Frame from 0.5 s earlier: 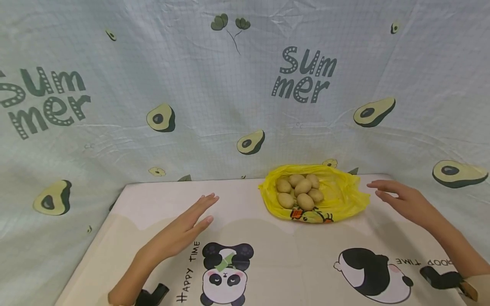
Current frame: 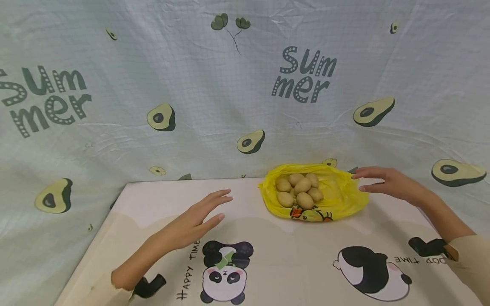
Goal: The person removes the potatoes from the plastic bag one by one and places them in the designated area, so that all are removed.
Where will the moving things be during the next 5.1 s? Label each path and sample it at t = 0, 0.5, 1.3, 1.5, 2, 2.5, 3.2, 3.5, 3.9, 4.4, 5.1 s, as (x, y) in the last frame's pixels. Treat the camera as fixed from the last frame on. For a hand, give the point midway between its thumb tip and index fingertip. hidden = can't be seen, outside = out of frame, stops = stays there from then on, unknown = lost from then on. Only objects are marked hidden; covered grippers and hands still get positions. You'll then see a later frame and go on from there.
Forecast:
left hand: (226, 208) (243, 203) (264, 202) (266, 199) (271, 195) (275, 187) (283, 184) (285, 182) (291, 180) (293, 179) (300, 182)
right hand: (353, 183) (341, 182) (349, 193) (349, 192) (344, 191) (347, 194) (355, 194) stops

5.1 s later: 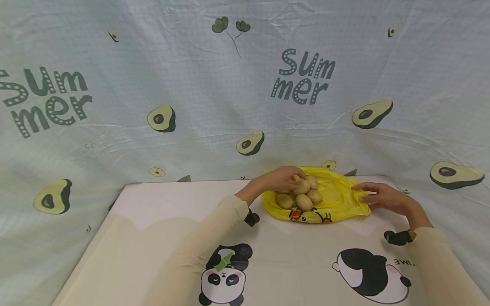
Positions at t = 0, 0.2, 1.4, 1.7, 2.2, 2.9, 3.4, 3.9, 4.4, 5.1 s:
small yellow potato: (302, 187) (302, 187) (303, 187) (303, 188) (301, 184) (296, 183) (292, 186) (284, 189) (270, 188) (249, 187)
left hand: (299, 183) (303, 184) (302, 186) (303, 188) (302, 184) (298, 183) (297, 188) (290, 191) (276, 189) (253, 187)

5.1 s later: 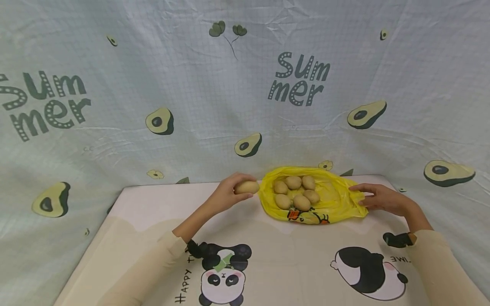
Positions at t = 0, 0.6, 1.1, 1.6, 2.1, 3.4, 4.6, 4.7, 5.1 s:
small yellow potato: (247, 188) (235, 191) (230, 192) (222, 191) (213, 189) (203, 190) (184, 186) (183, 185) (180, 185)
left hand: (251, 188) (239, 191) (233, 192) (225, 191) (216, 189) (205, 191) (186, 187) stops

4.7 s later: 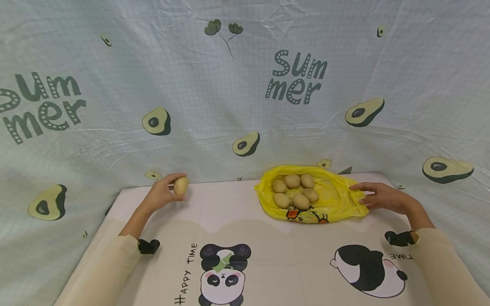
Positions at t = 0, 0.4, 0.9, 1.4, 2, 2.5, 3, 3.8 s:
left hand: (182, 187) (180, 186) (178, 188) (179, 189) (180, 189) (180, 190) (179, 189) (188, 179)

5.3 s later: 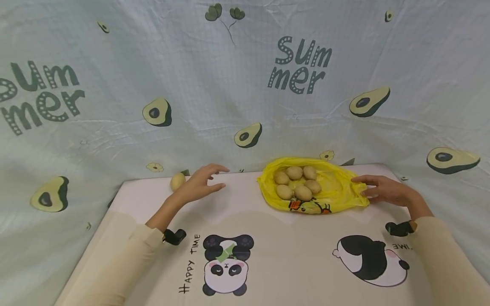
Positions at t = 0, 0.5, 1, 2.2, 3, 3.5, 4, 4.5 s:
left hand: (224, 179) (237, 184) (250, 192) (276, 194) (291, 187) (295, 186) (301, 188) (304, 193)

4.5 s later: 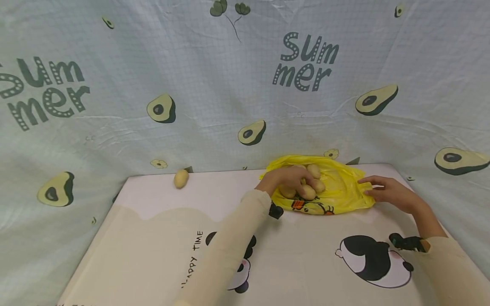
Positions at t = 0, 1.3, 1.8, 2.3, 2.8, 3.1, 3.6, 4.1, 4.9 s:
small yellow potato: (307, 192) (310, 193) (307, 194) (298, 194) (290, 194) (285, 190) (276, 189) (268, 186) (258, 185)
left hand: (308, 192) (314, 196) (312, 198) (301, 199) (294, 198) (289, 194) (280, 195) (271, 191) (261, 191)

